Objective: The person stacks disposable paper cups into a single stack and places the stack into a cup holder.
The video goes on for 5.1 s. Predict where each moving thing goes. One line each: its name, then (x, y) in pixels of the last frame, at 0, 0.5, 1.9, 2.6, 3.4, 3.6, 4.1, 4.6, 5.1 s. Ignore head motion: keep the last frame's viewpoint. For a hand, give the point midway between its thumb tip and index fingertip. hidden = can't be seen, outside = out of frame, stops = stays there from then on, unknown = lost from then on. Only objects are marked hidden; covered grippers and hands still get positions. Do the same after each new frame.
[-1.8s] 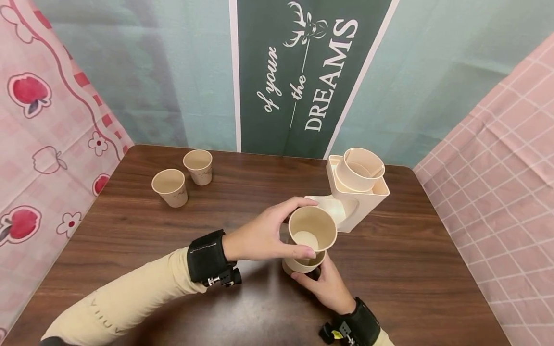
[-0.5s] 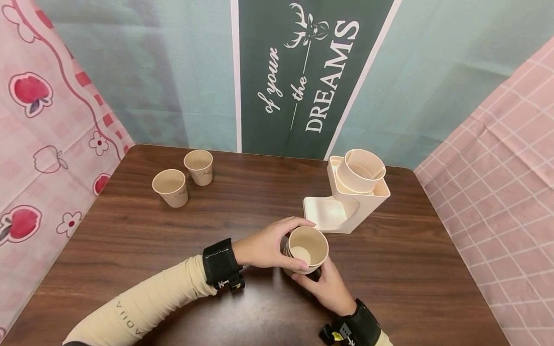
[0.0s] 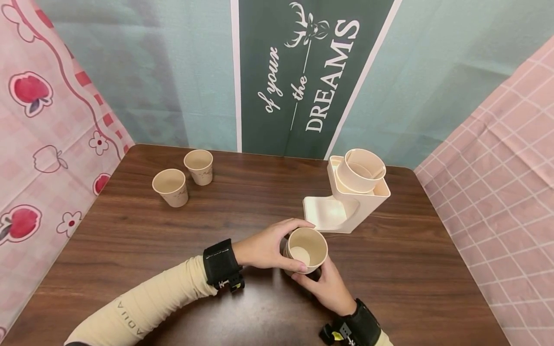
left hand: (316, 250) (317, 250) (265, 189) (178, 159) (173, 177) (173, 177) (174, 178) (175, 180) (179, 183)

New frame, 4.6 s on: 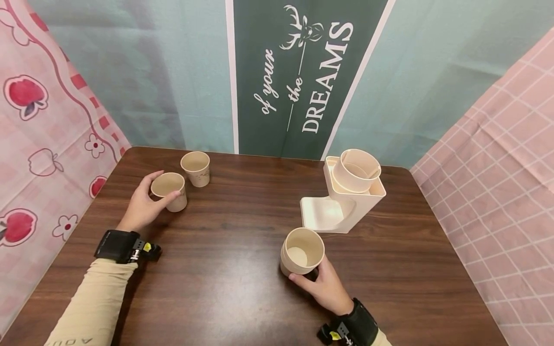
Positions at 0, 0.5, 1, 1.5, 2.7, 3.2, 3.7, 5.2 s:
brown paper cup: (170, 191) (173, 195) (187, 201) (216, 201) (307, 225) (314, 240) (311, 244) (304, 250)
left hand: (171, 182) (175, 185) (191, 190) (223, 192) (320, 223) (328, 237) (325, 242) (316, 249)

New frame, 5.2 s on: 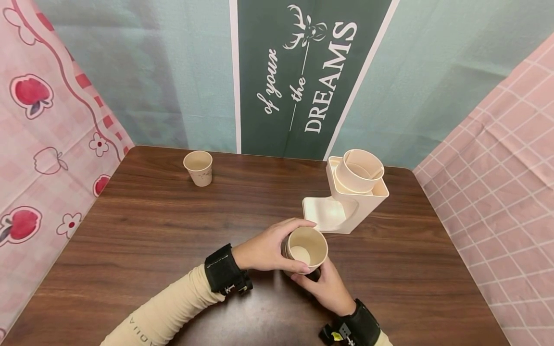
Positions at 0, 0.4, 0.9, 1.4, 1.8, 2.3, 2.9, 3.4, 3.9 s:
left hand: (319, 249) (319, 249) (318, 248) (309, 230) (280, 198) (242, 171) (210, 150) (203, 152) (200, 158)

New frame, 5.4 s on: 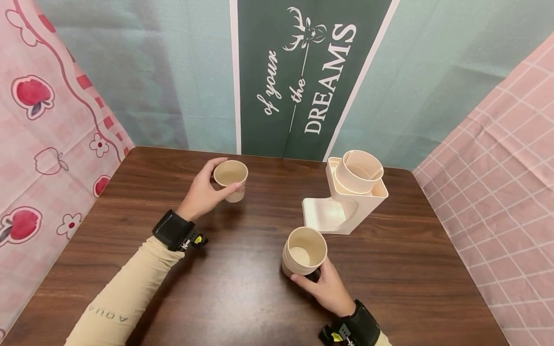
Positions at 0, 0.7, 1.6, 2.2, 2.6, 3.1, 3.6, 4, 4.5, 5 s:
brown paper cup: (231, 180) (261, 196) (304, 211) (317, 229) (315, 235) (311, 243) (308, 247) stops
left hand: (236, 172) (270, 189) (314, 205) (329, 227) (327, 232) (322, 242) (319, 248) (317, 247) (313, 247) (302, 253)

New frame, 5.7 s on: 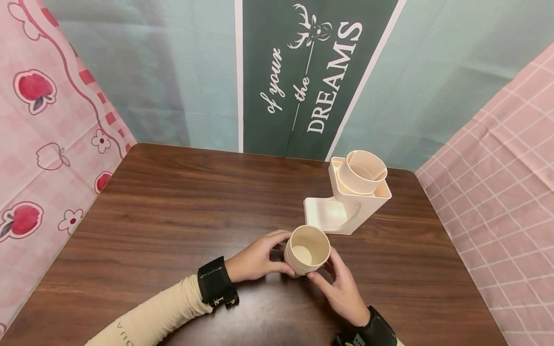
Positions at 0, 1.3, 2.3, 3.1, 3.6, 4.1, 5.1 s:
brown paper cup: (309, 247) (383, 158) (423, 98) (396, 127) (389, 132) (384, 144) (378, 151)
stack of brown paper cups: (306, 254) (368, 178) (401, 127) (385, 146) (379, 149) (374, 157) (372, 162)
left hand: (304, 256) (365, 182) (400, 125) (383, 147) (376, 152) (371, 158) (378, 141)
right hand: (319, 258) (382, 183) (420, 127) (398, 150) (390, 155) (386, 164) (400, 148)

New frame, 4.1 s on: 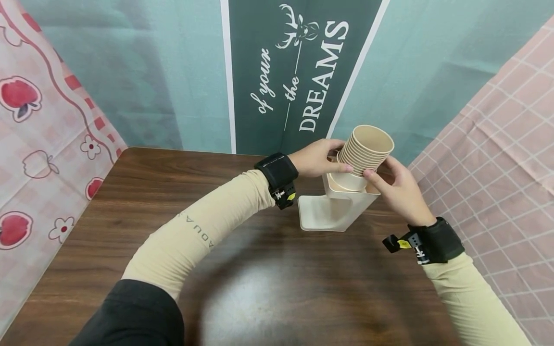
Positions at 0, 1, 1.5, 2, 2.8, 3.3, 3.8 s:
brown paper cup: (372, 141) (367, 149) (359, 158) (359, 159) (357, 160) stops
stack of brown paper cups: (364, 154) (362, 159) (356, 164) stops
left hand: (360, 156) (366, 139) (359, 151) (358, 153) (356, 156) stops
right hand: (375, 161) (388, 145) (377, 157) (376, 158) (374, 161) (372, 165) (371, 167)

